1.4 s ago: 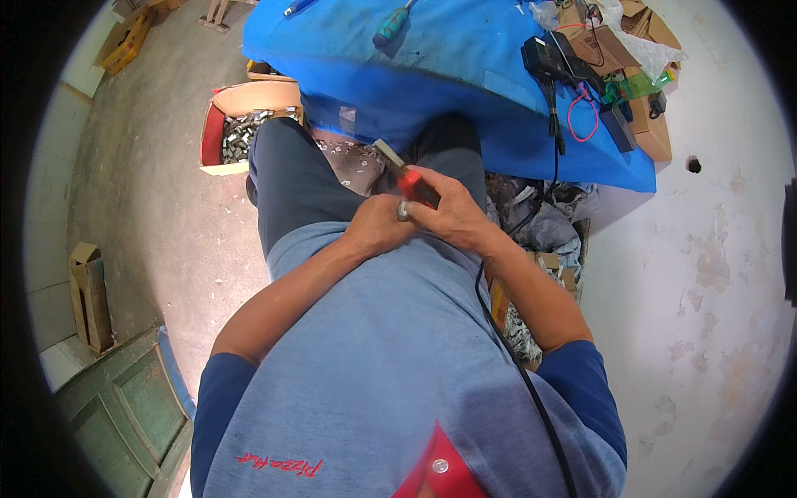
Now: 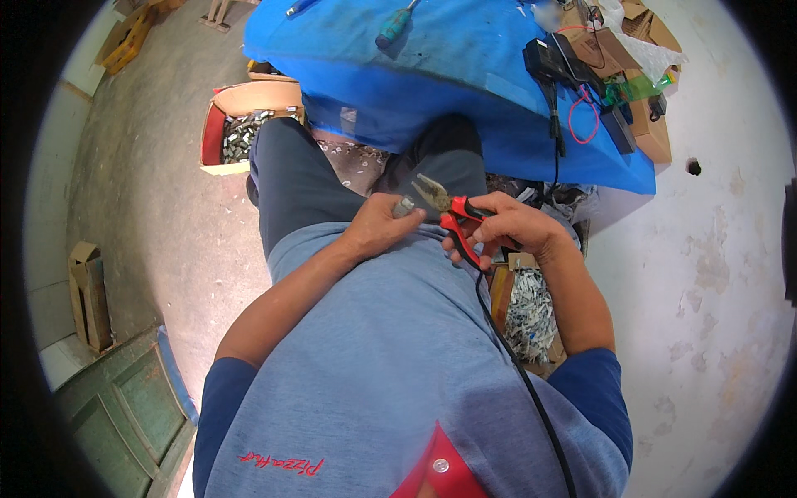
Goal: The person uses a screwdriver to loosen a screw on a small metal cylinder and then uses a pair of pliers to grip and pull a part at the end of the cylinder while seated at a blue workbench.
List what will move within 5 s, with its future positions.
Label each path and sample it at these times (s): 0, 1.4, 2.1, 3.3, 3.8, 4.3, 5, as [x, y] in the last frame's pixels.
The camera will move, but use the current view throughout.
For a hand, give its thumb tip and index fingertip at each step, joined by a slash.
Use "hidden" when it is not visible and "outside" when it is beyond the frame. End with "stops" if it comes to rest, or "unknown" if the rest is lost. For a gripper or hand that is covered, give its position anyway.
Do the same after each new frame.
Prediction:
red and black pliers: [455, 213] [451, 227] [449, 226] [449, 229] [449, 224] [436, 179] [426, 181]
right hand: [479, 236]/[450, 226] [476, 252]/[453, 248] [476, 247]/[449, 244] [475, 250]/[451, 247] [474, 244]/[447, 238] [447, 208]/[427, 183] [438, 206]/[419, 188]

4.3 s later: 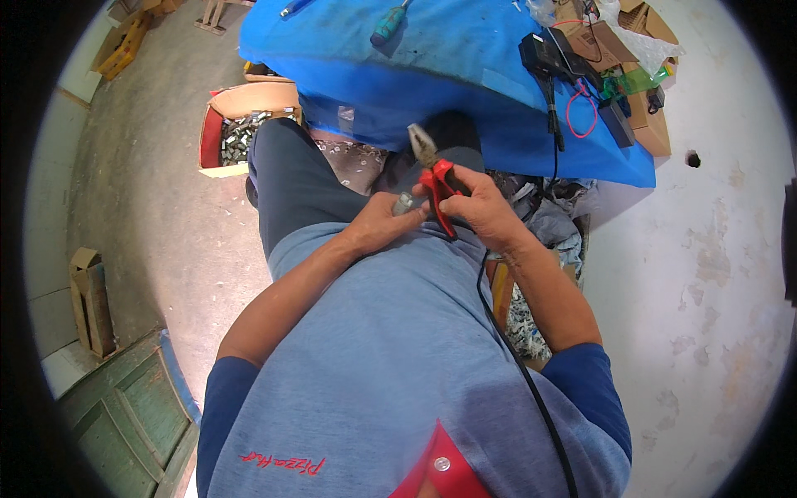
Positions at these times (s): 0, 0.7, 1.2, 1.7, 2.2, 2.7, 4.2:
red and black pliers: [435, 176] [424, 179] [443, 196] [440, 229] [439, 224] [439, 222] [414, 267]
left hand: [428, 211]/[410, 229] [428, 211]/[413, 228] [421, 207]/[405, 226] [420, 202]/[407, 219] [417, 207]/[417, 211] [414, 202]/[415, 208] [422, 187]/[407, 207]
right hand: [446, 205]/[426, 180] [437, 203]/[418, 186] [464, 221]/[439, 204] [464, 253]/[446, 244] [459, 244]/[447, 242] [456, 239]/[440, 237] [431, 270]/[398, 279]

